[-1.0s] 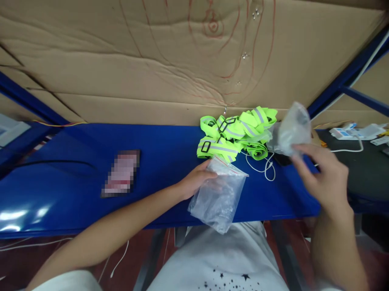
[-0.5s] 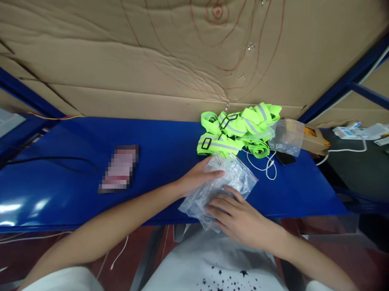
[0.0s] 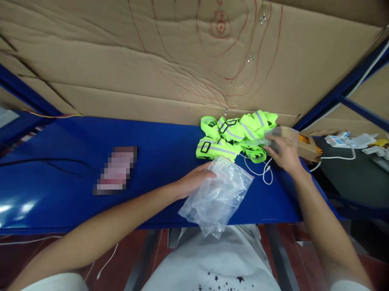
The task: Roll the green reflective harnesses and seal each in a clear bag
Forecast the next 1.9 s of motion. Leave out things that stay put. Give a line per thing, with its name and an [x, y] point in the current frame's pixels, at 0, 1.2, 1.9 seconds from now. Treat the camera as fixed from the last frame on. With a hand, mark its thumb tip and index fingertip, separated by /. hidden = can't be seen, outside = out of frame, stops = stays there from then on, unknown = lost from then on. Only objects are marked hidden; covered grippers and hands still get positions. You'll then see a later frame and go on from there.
clear zip bag: hidden [291, 146] [229, 192]
left hand: [219, 178]/[224, 168] [223, 171]/[223, 165] [225, 182]/[225, 170]
right hand: [269, 144]/[267, 136] [286, 169]/[277, 157] [206, 239]/[210, 230]

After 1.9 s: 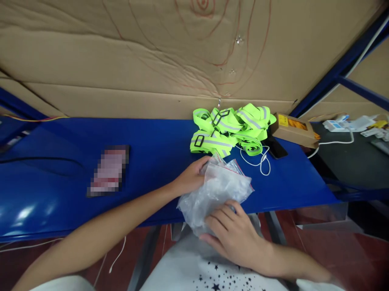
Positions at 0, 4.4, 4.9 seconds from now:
stack of clear zip bags: [213, 196] hidden [100, 137]
right hand: [201, 233]/[206, 224] [244, 128]/[247, 113] [243, 129]/[246, 115]

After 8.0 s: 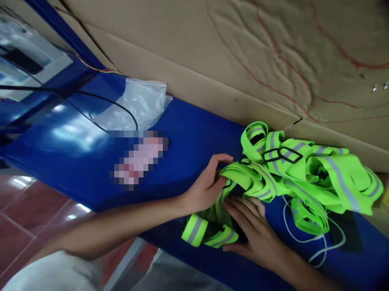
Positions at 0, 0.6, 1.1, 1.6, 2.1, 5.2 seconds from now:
green reflective harness: [228, 202] [240, 189] [234, 189] [232, 173] [245, 194] [242, 254]
left hand: [224, 173]/[230, 159] [244, 241]/[252, 211] [230, 216]/[230, 207] [233, 207]/[232, 195] [248, 231]/[236, 217] unknown
right hand: [224, 243]/[224, 208] [263, 221]/[262, 225] [256, 250]/[248, 249] [235, 213]/[240, 190] [256, 242]/[263, 207] outside

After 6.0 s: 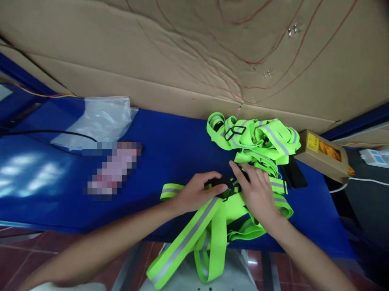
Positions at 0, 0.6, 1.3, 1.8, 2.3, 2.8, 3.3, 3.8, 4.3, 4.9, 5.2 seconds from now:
green reflective harness: [220, 218] [216, 222] [235, 226] [223, 209] [217, 219] [219, 213] [220, 215] [222, 215] [222, 217] [215, 223] [224, 212]
left hand: [228, 187]/[224, 186] [229, 201]/[224, 201] [248, 213]/[250, 181] [237, 183]/[236, 168] [239, 205]/[238, 201] [239, 218]/[237, 219] [235, 209]/[233, 197] [240, 221]/[248, 215] [240, 226]/[247, 231] [238, 228]/[242, 233] [235, 211]/[242, 206]
right hand: [247, 180]/[231, 164] [231, 216]/[229, 185] [258, 183]/[253, 187] unknown

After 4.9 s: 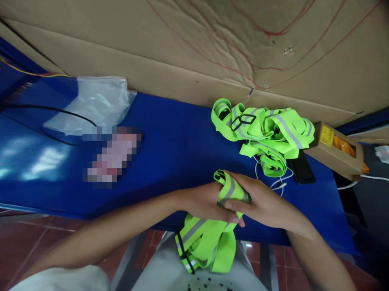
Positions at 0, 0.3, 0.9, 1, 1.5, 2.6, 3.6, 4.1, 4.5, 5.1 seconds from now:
green reflective harness: [219, 217] [229, 206] [230, 199] [233, 197] [230, 203] [223, 196] [238, 185] [233, 187] [229, 180] [231, 179]
left hand: [244, 223]/[246, 227] [241, 207]/[247, 200] [243, 223]/[242, 206] [240, 229]/[240, 214] [234, 244]/[240, 230] [237, 213]/[238, 213] [240, 212]/[234, 207] [240, 216]/[236, 208] [237, 209]/[232, 203] [237, 206]/[237, 199]
right hand: [225, 205]/[218, 174] [228, 179]/[227, 157] [242, 173]/[238, 172] [245, 173]/[239, 175] [242, 168]/[232, 175] [235, 172]/[230, 159] [244, 172]/[243, 172] [252, 161]/[244, 158] [222, 194]/[227, 155] [223, 185]/[230, 161]

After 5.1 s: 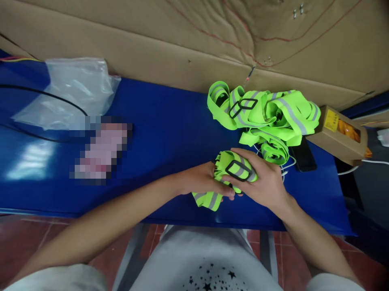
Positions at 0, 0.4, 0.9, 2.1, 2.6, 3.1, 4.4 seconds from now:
green reflective harness: [231, 171] [247, 171] [252, 158] [231, 158] [226, 153] [245, 142] [271, 147]
left hand: [238, 199]/[238, 191] [241, 201]/[232, 202] [232, 164]/[220, 146] [239, 172]/[229, 146] [237, 167]/[228, 146] [161, 102]/[144, 86] [246, 184]/[244, 140]
right hand: [223, 177]/[230, 151] [252, 158]/[241, 163] [254, 157]/[252, 154] [239, 152]/[243, 136] [227, 166]/[229, 145] [247, 148]/[247, 133] [271, 155]/[285, 136]

